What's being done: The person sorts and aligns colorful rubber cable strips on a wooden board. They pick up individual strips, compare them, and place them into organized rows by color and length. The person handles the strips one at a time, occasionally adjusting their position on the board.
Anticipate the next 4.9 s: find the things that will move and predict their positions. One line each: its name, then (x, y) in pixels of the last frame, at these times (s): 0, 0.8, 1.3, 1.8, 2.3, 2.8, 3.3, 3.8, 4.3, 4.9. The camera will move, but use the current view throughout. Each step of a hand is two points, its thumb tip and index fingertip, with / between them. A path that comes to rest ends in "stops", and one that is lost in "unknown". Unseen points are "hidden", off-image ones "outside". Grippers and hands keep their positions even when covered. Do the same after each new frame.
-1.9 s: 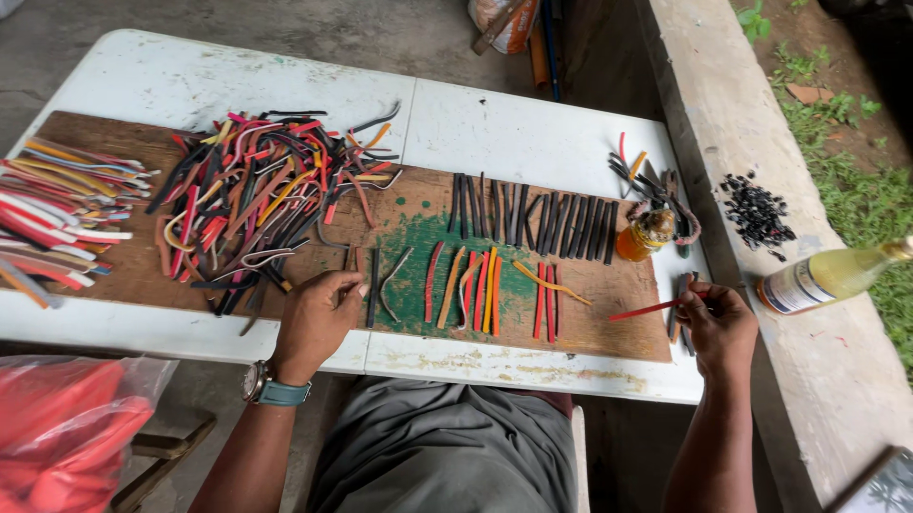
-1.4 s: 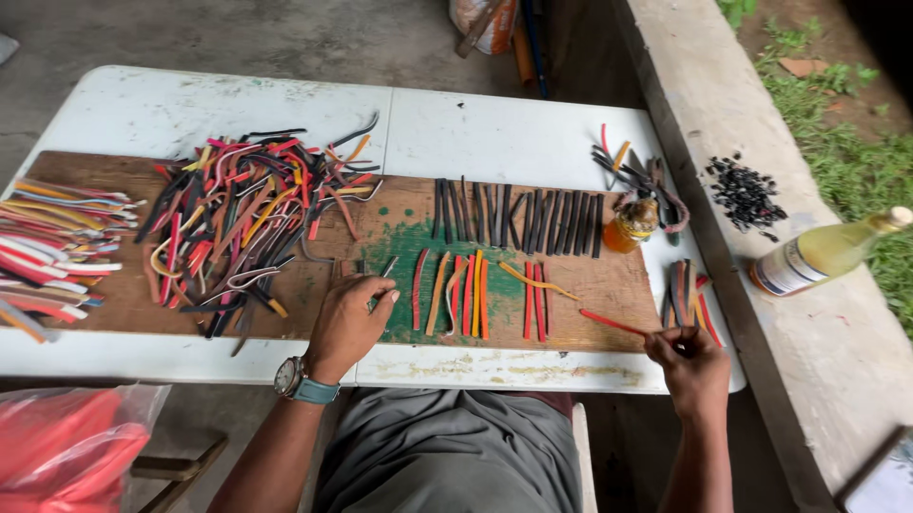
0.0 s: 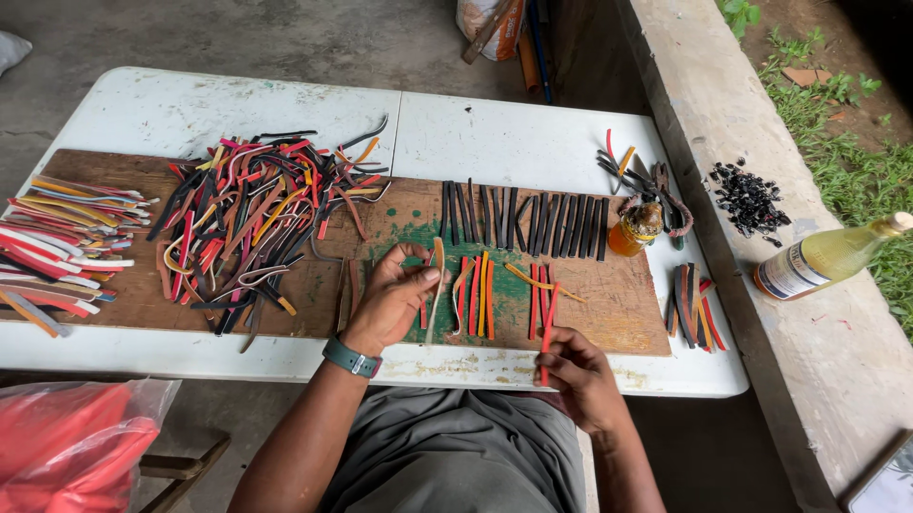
red rubber strip: (548, 335) (503, 321) (498, 327) (495, 330) (503, 344) (498, 343) (475, 376) (477, 368) (491, 364) (486, 363)
tan rubber strip: (435, 291) (488, 322) (486, 325) (487, 328) (493, 341) (489, 341) (469, 374) (469, 367) (482, 364) (478, 363)
left hand: (432, 272)/(425, 256) (487, 332)/(489, 297) (483, 332)/(490, 298) (488, 335)/(493, 304) (487, 346)/(493, 315) (488, 344)/(495, 315) (470, 364)/(460, 321) (471, 348)/(469, 339) (475, 338)/(479, 330) (477, 338)/(476, 307)
right hand: (548, 358)/(544, 339) (503, 346)/(500, 334) (501, 355)/(497, 339) (501, 354)/(496, 345) (511, 347)/(505, 347) (505, 349)/(503, 353) (483, 371)/(482, 374) (488, 357)/(484, 356) (492, 344)/(491, 342) (492, 343)/(493, 346)

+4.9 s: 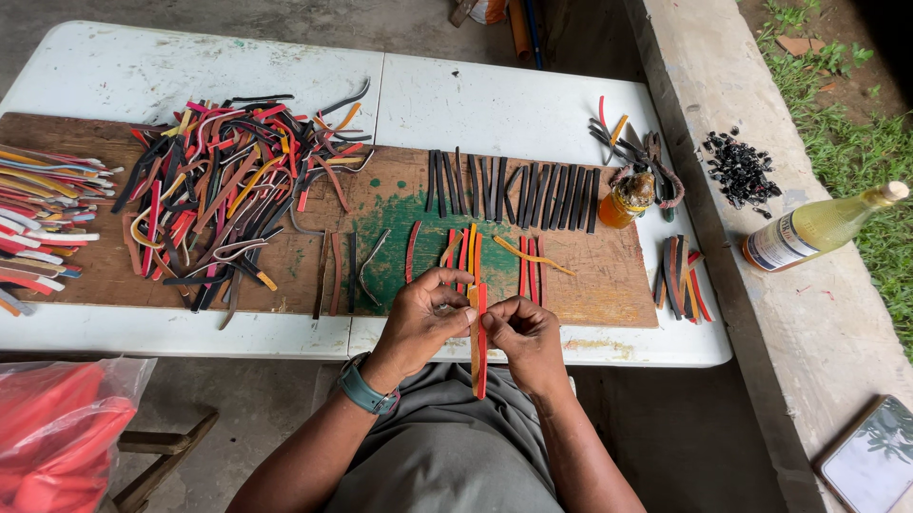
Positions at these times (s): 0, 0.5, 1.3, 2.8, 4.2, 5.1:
red rubber strip: (482, 339) (479, 348) (555, 325) (476, 306) (490, 347) (478, 344)
tan rubber strip: (474, 339) (470, 348) hidden (378, 220) stops
black rubber strip: (429, 181) (429, 181) (437, 177) (449, 290) (478, 341) (465, 335)
left hand: (473, 313)/(472, 282) (479, 329)/(477, 312) (424, 185)/(429, 184) (462, 253)/(469, 247) (483, 296)/(487, 285) (476, 305)/(481, 276)
right hand: (488, 319)/(490, 322) (490, 317)/(490, 309) (585, 293)/(584, 290) (490, 269)/(486, 261) (498, 300)/(497, 303) (493, 314)/(493, 302)

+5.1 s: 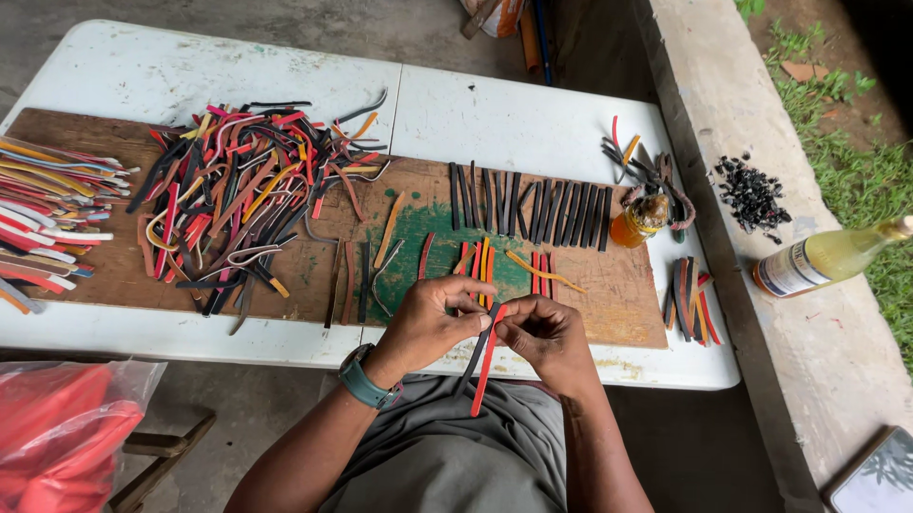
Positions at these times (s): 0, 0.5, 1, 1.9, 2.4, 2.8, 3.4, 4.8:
red rubber strip: (486, 359) (491, 352) (491, 347) (477, 341) (472, 339) (480, 316) (481, 313) (481, 301)
black rubber strip: (476, 351) (485, 352) (483, 344) (461, 348) (451, 356) (465, 318) (468, 314) (470, 301)
left hand: (486, 320)/(491, 291) (490, 312)/(479, 291) (484, 328)/(474, 293) (474, 312)/(473, 304) (473, 298)/(472, 295) (470, 321)/(468, 286) (474, 327)/(467, 286) (467, 332)/(478, 308)
right hand: (502, 329)/(502, 316) (499, 329)/(503, 307) (498, 329)/(506, 301) (503, 311)/(500, 307) (497, 309)/(498, 301) (493, 320)/(501, 296) (492, 331)/(499, 302) (485, 337)/(491, 307)

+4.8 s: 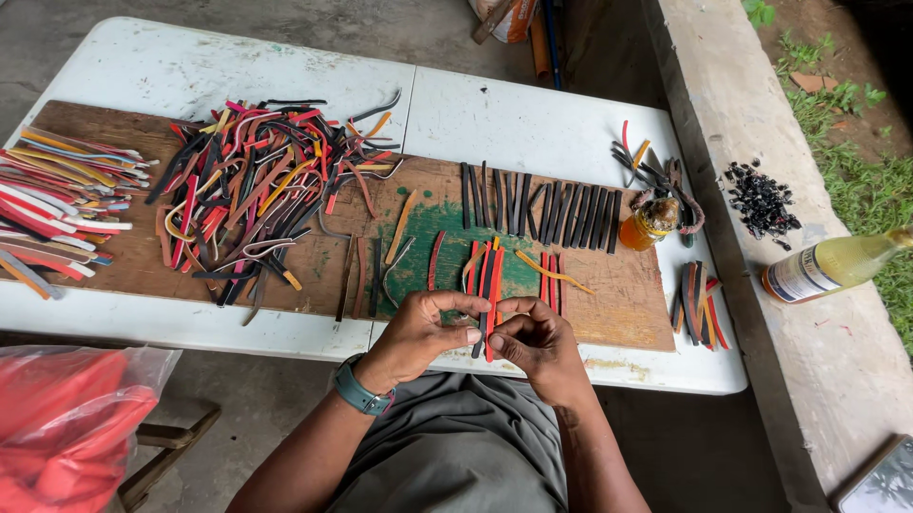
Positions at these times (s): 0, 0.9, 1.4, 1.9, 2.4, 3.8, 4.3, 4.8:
red rubber strip: (494, 304) (491, 296) (497, 302) (507, 306) (712, 290) (719, 313) stops
black rubber strip: (484, 304) (483, 296) (489, 302) (498, 304) (705, 288) (713, 312) stops
yellow rubber strip: (553, 275) (553, 275) (553, 275) (553, 275) (553, 275) (553, 275) (566, 276) (566, 310)
black rubber strip: (465, 195) (465, 195) (465, 195) (465, 195) (465, 195) (465, 195) (474, 182) (464, 245)
left hand: (477, 334)/(488, 310) (479, 333)/(488, 291) (487, 328)/(476, 269) (495, 329)/(484, 295) (509, 367)/(512, 348) (467, 194)/(462, 195) (452, 194)/(449, 193) (451, 241)/(457, 232)
right hand: (494, 339)/(501, 310) (492, 341)/(499, 308) (506, 327)/(502, 329) (505, 331)/(504, 332) (705, 312)/(707, 314) (604, 293)/(607, 285) (593, 285)/(598, 274) (600, 272)/(596, 265)

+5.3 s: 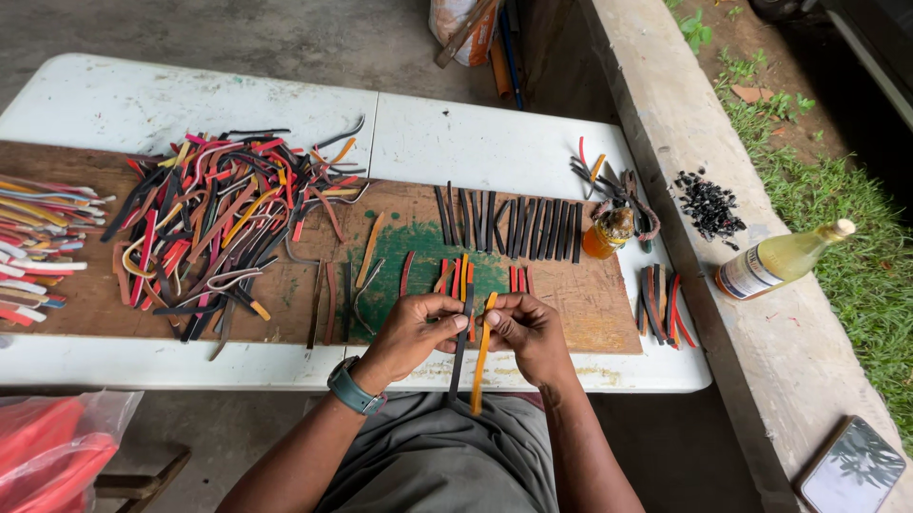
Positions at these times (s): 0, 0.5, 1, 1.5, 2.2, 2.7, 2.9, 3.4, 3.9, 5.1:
yellow rubber strip: (481, 353) (473, 351) (473, 350) (468, 358) (473, 351) (473, 349) (473, 345) (477, 327) (488, 342) (478, 334)
black rubber strip: (462, 342) (463, 343) (470, 343) (466, 353) (478, 355) (480, 355) (481, 354) (484, 340) (479, 349) (483, 339)
left hand: (464, 320)/(472, 314) (466, 322)/(472, 311) (467, 320)/(470, 307) (467, 322)/(470, 310) (472, 307)/(474, 306) (473, 308)/(476, 309) (475, 309)/(476, 309) (478, 301)/(477, 300) (467, 325)/(477, 305) (473, 318)/(479, 303)
right hand: (493, 314)/(489, 306) (494, 317)/(486, 307) (494, 314)/(490, 312) (488, 317)/(484, 316) (493, 310)/(489, 309) (490, 314)/(489, 313) (490, 314)/(489, 313) (487, 314)/(491, 307) (490, 331)/(481, 327) (491, 320)/(485, 324)

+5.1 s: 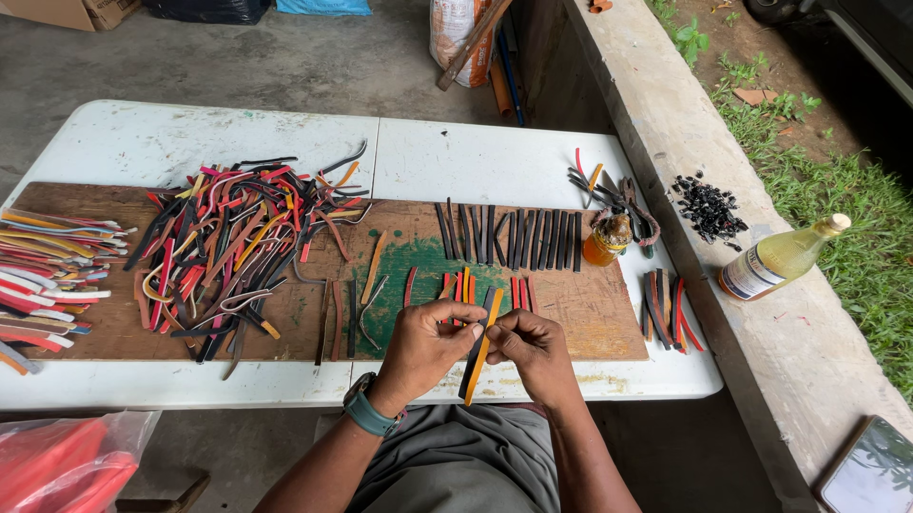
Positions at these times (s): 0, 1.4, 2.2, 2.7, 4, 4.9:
yellow rubber strip: (484, 345) (492, 337) (489, 340) (482, 323) (473, 308) (479, 311)
black rubber strip: (475, 342) (483, 333) (481, 338) (474, 321) (464, 306) (470, 311)
left hand: (476, 327)/(482, 313) (477, 337)/(482, 324) (478, 339)/(483, 319) (473, 332)/(477, 310) (466, 330)/(466, 281) (470, 342)/(479, 296)
right hand: (496, 330)/(490, 335) (502, 338)/(493, 343) (496, 344)/(491, 350) (487, 345)/(480, 336) stops

